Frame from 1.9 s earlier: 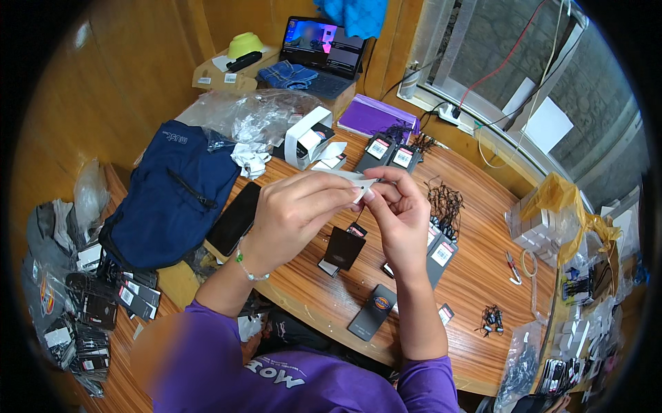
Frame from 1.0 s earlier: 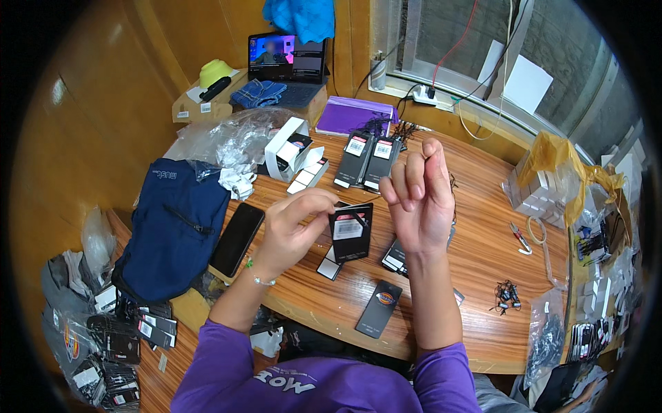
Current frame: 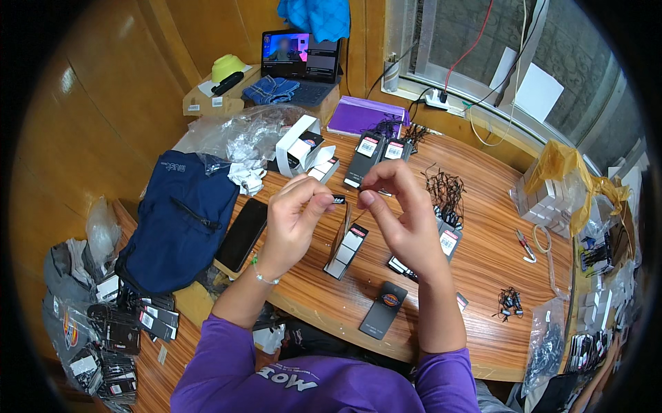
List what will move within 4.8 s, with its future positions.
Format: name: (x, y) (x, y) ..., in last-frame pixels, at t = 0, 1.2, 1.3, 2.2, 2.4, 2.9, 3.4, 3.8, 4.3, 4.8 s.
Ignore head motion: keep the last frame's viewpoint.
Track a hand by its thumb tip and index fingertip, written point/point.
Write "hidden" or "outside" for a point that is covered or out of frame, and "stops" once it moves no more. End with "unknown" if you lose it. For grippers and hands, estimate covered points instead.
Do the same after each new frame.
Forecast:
black hang tag: (341, 231) (357, 255) (355, 248) (342, 225) (341, 222) (355, 225) (424, 242) stops
left hand: (335, 194)/(326, 205) (340, 210)/(334, 221) (338, 206)/(335, 220) (320, 182)/(318, 199) (331, 185)/(318, 162) (352, 210)/(355, 187) (419, 225)/(425, 210) (419, 223)/(424, 208) (387, 309)/(395, 276) (378, 314)/(394, 281)
right hand: (365, 197)/(370, 186) (353, 219)/(359, 202) (353, 216)/(358, 197) (343, 193)/(331, 202) (348, 178)/(339, 203) (394, 149)/(376, 159) (509, 136)/(499, 134) (469, 136)/(460, 143) (461, 204)/(463, 200) (456, 313)/(469, 303)

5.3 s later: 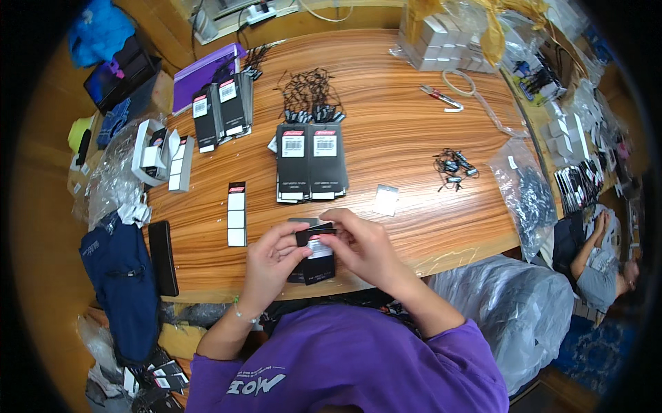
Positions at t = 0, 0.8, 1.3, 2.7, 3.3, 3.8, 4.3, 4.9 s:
black hang tag: (318, 254) (291, 252) (297, 252) (200, 219) (162, 199) (167, 202) (157, 191) (160, 196)
small barcode label: (321, 245) (288, 244) (294, 247) (195, 216) (159, 194) (161, 199) hidden hidden
black string fastener: hidden (462, 161) (464, 140) (161, 183) (191, 198) (194, 201) (197, 204) (190, 210)
left hand: (305, 250)/(305, 227) (280, 246)/(279, 226) (288, 246)/(292, 226) (191, 211)/(185, 194) (168, 195)/(158, 185) (170, 195)/(160, 186) (167, 202)/(160, 194) (172, 209)/(163, 202)
right hand: (330, 242)/(328, 220) (466, 150)/(471, 147) (487, 115)/(489, 116) (173, 138)/(171, 135) (164, 172)/(171, 173) (171, 185)/(175, 180) (169, 185)/(175, 189) (167, 187)/(173, 191)

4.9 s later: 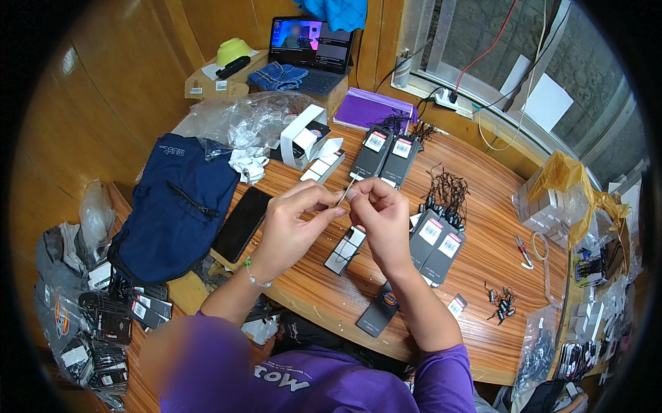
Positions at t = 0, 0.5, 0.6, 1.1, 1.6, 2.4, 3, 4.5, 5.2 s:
black hang tag: (342, 195) (337, 207) (337, 208) (337, 211) (335, 195) (390, 262) (394, 244) (330, 253) (349, 243)
black string fastener: (352, 225) (343, 225) (343, 235) (353, 222) (343, 213) (394, 216) (412, 201) (344, 215) (377, 192)
long tag with white panels: (345, 249) (345, 249) (345, 249) (345, 249) (345, 249) (345, 249) (339, 254) (297, 183) (351, 202)
left hand: (337, 211)/(335, 199) (331, 206)/(329, 193) (330, 205)/(328, 194) (330, 203)/(329, 194) (326, 195)/(327, 188) (353, 217)/(364, 204) (350, 220)/(352, 213) (330, 211)/(340, 204) (324, 209)/(340, 205)
right hand: (350, 193)/(348, 198) (344, 194)/(352, 189) (342, 194)/(350, 191) (342, 192)/(339, 193) (346, 190)/(342, 187) (416, 172)/(407, 171) (423, 195)/(416, 176) (350, 192)/(342, 190) (418, 158)/(409, 161)

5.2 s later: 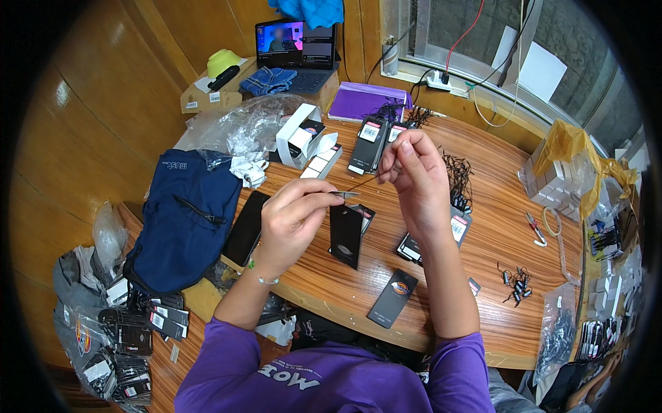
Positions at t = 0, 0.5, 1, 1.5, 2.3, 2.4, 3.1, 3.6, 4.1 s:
black hang tag: (345, 234) (356, 211) (341, 217) (339, 206) (332, 219) (336, 212) (331, 222) (342, 228) (330, 229)
black string fastener: (367, 181) (365, 191) (362, 172) (368, 177) (332, 194) (332, 194) (337, 200) (341, 214) (336, 208)
left hand: (320, 203)/(334, 198) (337, 207)/(333, 197) (358, 219)/(352, 185) (352, 212)/(343, 198) (323, 194)/(324, 186) (323, 194)/(324, 187) (327, 200)/(330, 191) (333, 211)/(336, 204) (325, 204)/(331, 197)
right hand: (404, 141)/(396, 145) (405, 154)/(393, 156) (390, 163)/(378, 163) (426, 156)/(413, 149) (347, 193)/(345, 178) (345, 195)/(345, 182) (354, 200)/(354, 183) (355, 219)/(352, 201) (347, 204)/(353, 189)

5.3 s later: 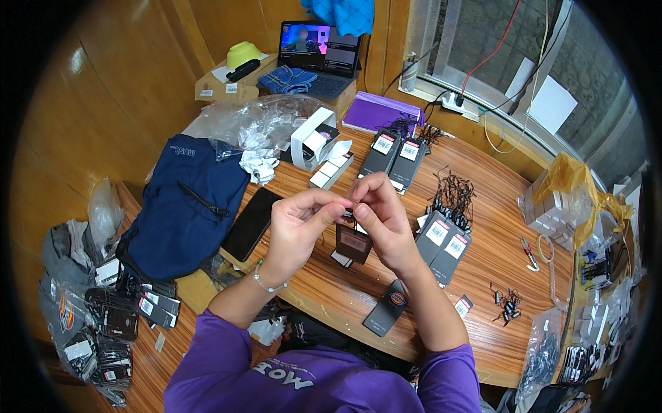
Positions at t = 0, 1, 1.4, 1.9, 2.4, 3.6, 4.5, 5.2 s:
black hang tag: (353, 244) (385, 228) (451, 258) (458, 256) (453, 254) stops
black hang tag: (387, 309) (387, 309) (387, 309) (387, 309) (387, 309) (389, 306) (409, 312) (414, 302)
small barcode label: (354, 241) (403, 223) (464, 248) (470, 246) (455, 243) stops
small barcode label: (462, 306) (462, 306) (462, 306) (462, 306) (462, 306) (468, 308) (418, 307) (420, 301)
black string fastener: (349, 214) (424, 176) (491, 199) (495, 195) (459, 197) hidden hidden hidden
long tag with white panels: hidden (377, 266) (444, 287) (451, 281) (436, 278) (436, 278) (436, 278) hidden
left hand: (342, 208)/(346, 202) (385, 223)/(389, 179) (443, 246)/(451, 223) (452, 247)/(461, 224) (413, 262)/(426, 234) (385, 305)/(396, 276) (404, 306)/(410, 286) (404, 293)/(413, 285)
right hand: (355, 207)/(354, 196) (440, 149)/(426, 154) (531, 153)/(522, 162) (516, 145)/(508, 153) (461, 165)/(458, 169) (463, 309)/(475, 302) (475, 298)/(479, 292) (504, 276)/(510, 266)

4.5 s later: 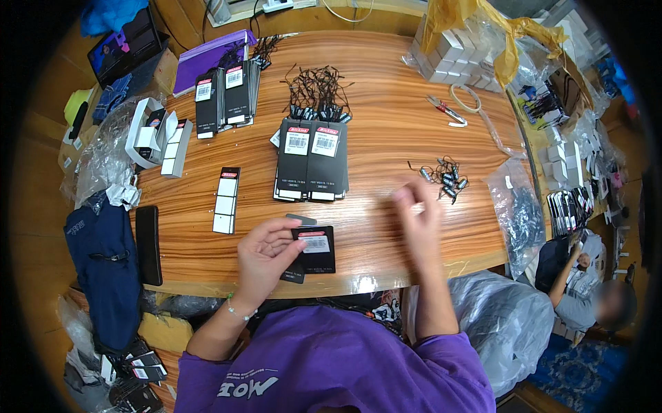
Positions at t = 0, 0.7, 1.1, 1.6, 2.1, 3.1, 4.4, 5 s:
black hang tag: (313, 250) (297, 243) (197, 188) (207, 209) (135, 176) (145, 183) (136, 172) (145, 190)
small barcode label: (313, 243) (292, 245) (175, 197) (194, 210) (126, 174) (133, 179) hidden (135, 185)
black string fastener: hidden (391, 166) (190, 142) (186, 157) (177, 142) (183, 199) (178, 209) (177, 188)
left hand: (304, 245)/(297, 220) (283, 237)/(287, 223) (196, 191)/(189, 176) (206, 197)/(212, 182) (136, 171)/(128, 154) (151, 177)/(144, 163) (148, 189)/(143, 175) (146, 181)/(141, 166)
right hand: (395, 193)/(397, 183) (405, 157)/(409, 140) (192, 125)/(195, 120) (186, 89)/(187, 84) (171, 104)/(167, 93) (161, 163)/(167, 159) (162, 162)/(161, 170) (152, 166)/(155, 160)

